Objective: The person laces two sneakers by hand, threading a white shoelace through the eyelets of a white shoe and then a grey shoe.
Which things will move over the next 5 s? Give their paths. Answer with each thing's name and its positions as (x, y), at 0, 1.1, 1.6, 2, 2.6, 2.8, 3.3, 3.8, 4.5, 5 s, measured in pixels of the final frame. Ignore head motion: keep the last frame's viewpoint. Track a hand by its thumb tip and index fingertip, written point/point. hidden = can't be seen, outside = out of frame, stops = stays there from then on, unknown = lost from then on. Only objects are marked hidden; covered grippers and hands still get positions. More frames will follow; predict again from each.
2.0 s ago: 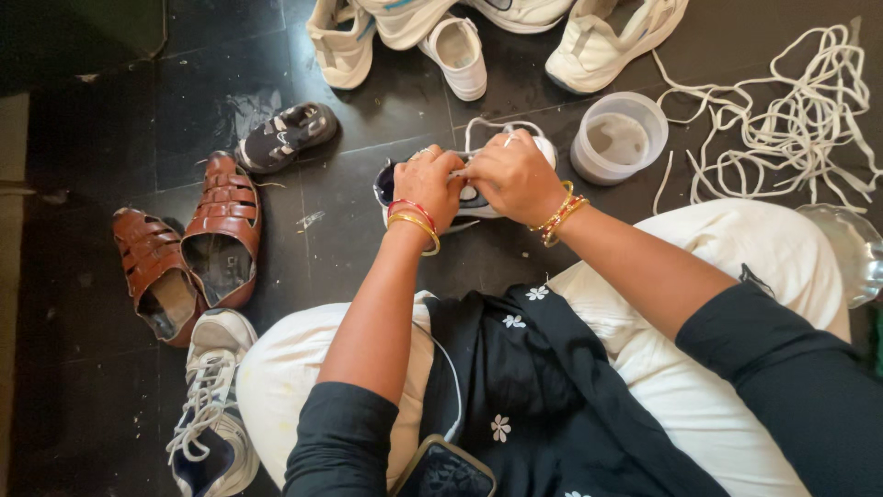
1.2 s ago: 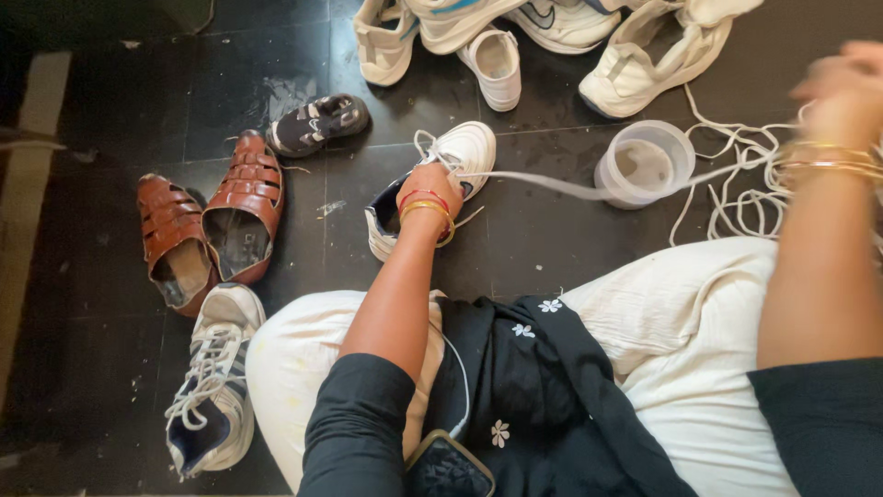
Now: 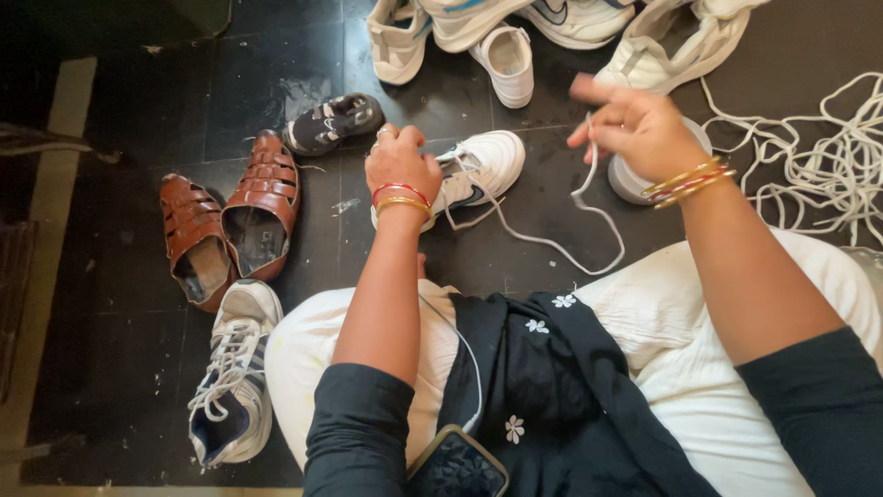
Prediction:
white sneaker with navy swoosh: (455, 179) (511, 221) (518, 221) (519, 222) (514, 221) (501, 225) (507, 226) (508, 225) (502, 221) (507, 217)
white shoelace: (559, 246) (563, 236) (568, 234) (563, 238) (530, 218) (555, 170) (521, 208) (547, 171) (537, 197) (533, 203)
left hand: (429, 153)/(419, 144) (495, 180)/(497, 181) (499, 197)/(500, 187) (495, 200)/(503, 191) (494, 194)/(508, 193) (478, 198)/(494, 195) (482, 200)/(480, 191) (475, 227)/(481, 218) (492, 229)/(497, 206) (486, 211)/(502, 205)
right hand: (592, 134)/(583, 127) (516, 196)/(523, 199) (513, 198)/(519, 201) (508, 201)/(516, 190) (560, 139)/(558, 144) (763, 62)/(737, 60) (556, 147)/(548, 143) (651, 95)/(653, 89) (532, 199)/(523, 196) (516, 211)/(510, 205)

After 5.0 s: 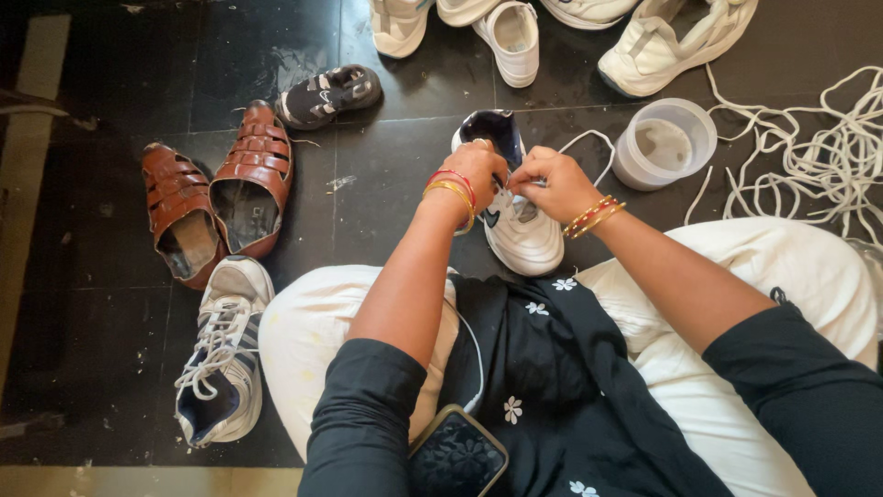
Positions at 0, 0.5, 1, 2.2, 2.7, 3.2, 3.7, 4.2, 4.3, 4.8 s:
white sneaker with navy swoosh: (508, 196) (514, 194) (520, 191) (494, 158) (472, 165) (472, 171) (480, 167) (498, 184) (501, 184) (507, 188)
white shoelace: (535, 182) (536, 183) (539, 176) (523, 134) (539, 169) (514, 165) (531, 204) (525, 198) (525, 199) (532, 201)
left hand: (486, 189)/(502, 183) (503, 184)/(506, 174) (512, 179)/(513, 167) (489, 154)/(474, 150) (485, 179)/(468, 163) (478, 170)/(460, 175) (452, 149)/(446, 149) (466, 155)/(470, 150) (469, 148)/(472, 145) (485, 158)/(485, 154)
right hand: (517, 190)/(512, 183) (522, 184)/(524, 169) (530, 172)/(529, 158) (627, 95)/(631, 88) (685, 55)/(685, 53) (551, 168)/(559, 164) (600, 153)/(591, 139) (506, 154)/(507, 150) (504, 162)/(508, 157) (507, 165)/(512, 165)

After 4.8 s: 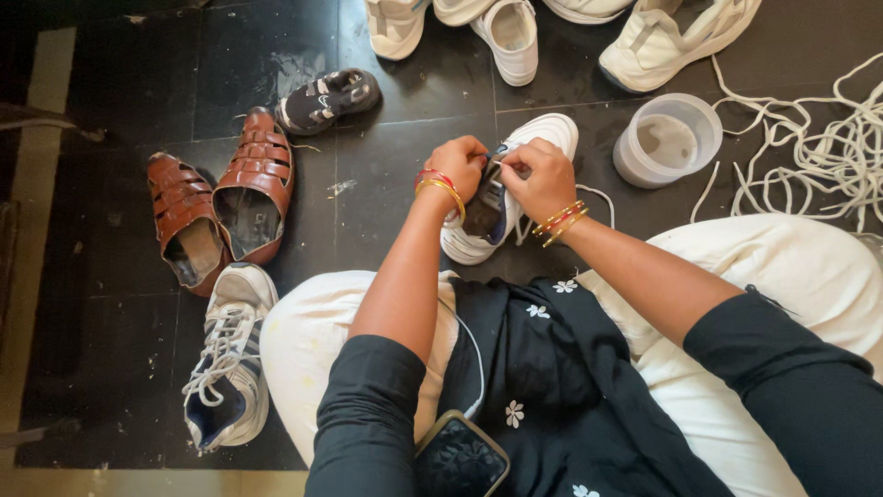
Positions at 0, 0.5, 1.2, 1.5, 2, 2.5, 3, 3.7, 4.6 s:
white sneaker with navy swoosh: (505, 188) (513, 188) (529, 198) (524, 197) (519, 198) (509, 194) (514, 190) (511, 197) (518, 197)
white shoelace: (530, 200) (533, 191) (531, 208) (535, 174) (531, 170) (523, 174) (529, 127) (523, 171) (528, 179)
left hand: (482, 158)/(482, 154) (486, 160)/(485, 161) (484, 181)/(507, 167) (476, 175)/(495, 168) (481, 160)/(480, 154) (488, 155)/(472, 170) (493, 155)/(472, 171) (492, 194)/(501, 185) (496, 185)/(498, 172)
right hand: (504, 165)/(508, 165) (503, 169)/(511, 158) (518, 156)/(521, 158) (685, 56)/(675, 63) (593, 99)/(588, 95) (524, 151)/(530, 145) (604, 87)/(588, 72) (528, 167)/(525, 162) (518, 180)/(511, 175)

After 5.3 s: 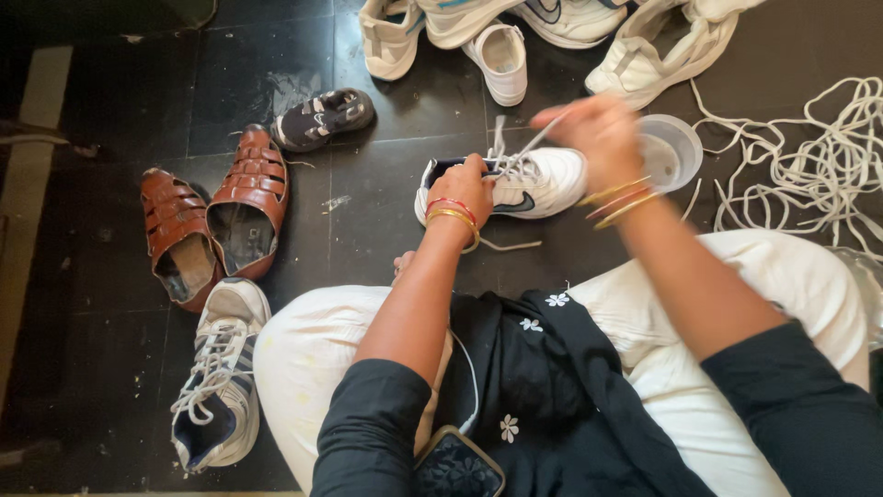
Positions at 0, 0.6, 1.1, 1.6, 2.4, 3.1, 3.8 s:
white sneaker with navy swoosh: (504, 186) (501, 187) (494, 182) (492, 184) (518, 193) stops
white shoelace: (516, 157) (550, 182) (507, 174) (513, 185) (520, 164) (511, 171) (527, 188)
left hand: (491, 181)/(479, 172) (494, 190)/(484, 168) (485, 188)/(473, 157) (466, 164)/(462, 141) (495, 171)/(495, 167) (491, 164)/(495, 162) (480, 195)/(486, 190)
right hand: (564, 110)/(568, 117) (703, 66)/(701, 57) (514, 210)/(523, 206) (536, 158)/(538, 154) (513, 173)/(516, 174) (505, 183)/(506, 166) (507, 152)/(510, 154)

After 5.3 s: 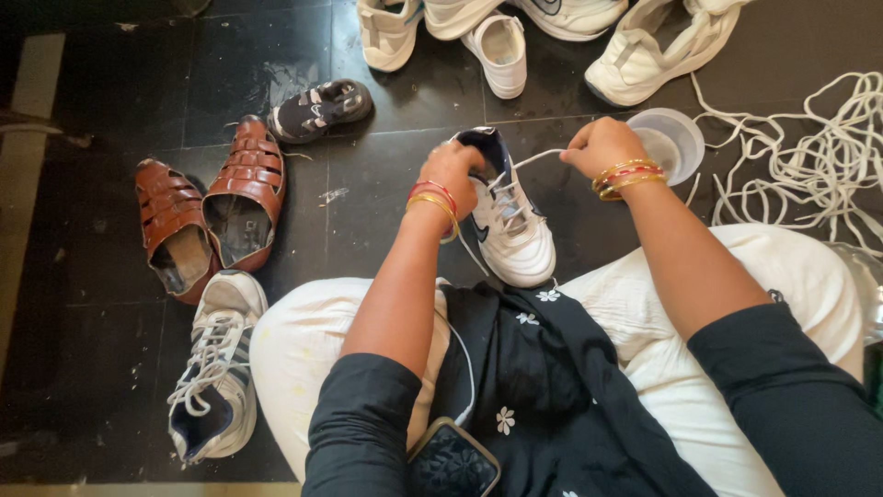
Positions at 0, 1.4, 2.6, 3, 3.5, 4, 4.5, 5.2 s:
white sneaker with navy swoosh: (504, 208) (480, 179) (465, 188) (465, 188) (465, 188) (465, 188) (478, 195) (478, 193)
white shoelace: (513, 179) (480, 162) (468, 184) (462, 174) (503, 139) (481, 124) (474, 168) (479, 167)
left hand: (466, 184)/(480, 169) (465, 190)/(440, 184) (460, 193)/(438, 203) (418, 232)/(411, 222) (529, 185)/(516, 176) (507, 155)/(493, 149) (432, 158)/(412, 146) (506, 167)/(487, 169)
right hand: (563, 157)/(577, 149) (519, 173)/(530, 173) (548, 199)/(560, 175) (509, 182)/(514, 174) (545, 109)/(538, 91) (497, 160)/(494, 155) (532, 158)/(539, 153) (500, 156)/(496, 160)

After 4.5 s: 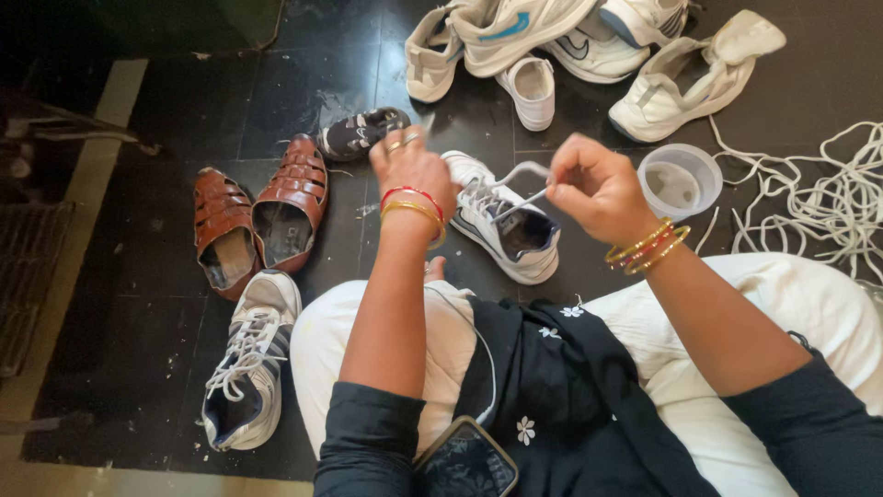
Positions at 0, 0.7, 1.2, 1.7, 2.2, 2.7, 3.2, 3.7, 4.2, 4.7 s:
white shoelace: (494, 193) (498, 194) (493, 208) (497, 192) (505, 203) (501, 209) (507, 208) (508, 216) (508, 199) (514, 196)
left hand: (455, 183)/(437, 172) (523, 195)/(506, 195) (496, 174)/(495, 193) (499, 179)/(500, 191) (473, 219)/(462, 224) (455, 249)/(446, 228) (500, 228)/(491, 224) (482, 226)/(477, 225) (503, 186)/(499, 202) (499, 191)/(509, 189)
right hand: (549, 186)/(555, 181) (518, 186)/(513, 190) (521, 192)/(532, 192) (505, 204)/(514, 186) (567, 182)/(566, 181) (559, 187)/(572, 156) (524, 233)/(539, 228) (538, 228)/(554, 235) (526, 194)/(526, 206) (531, 190)/(516, 181)

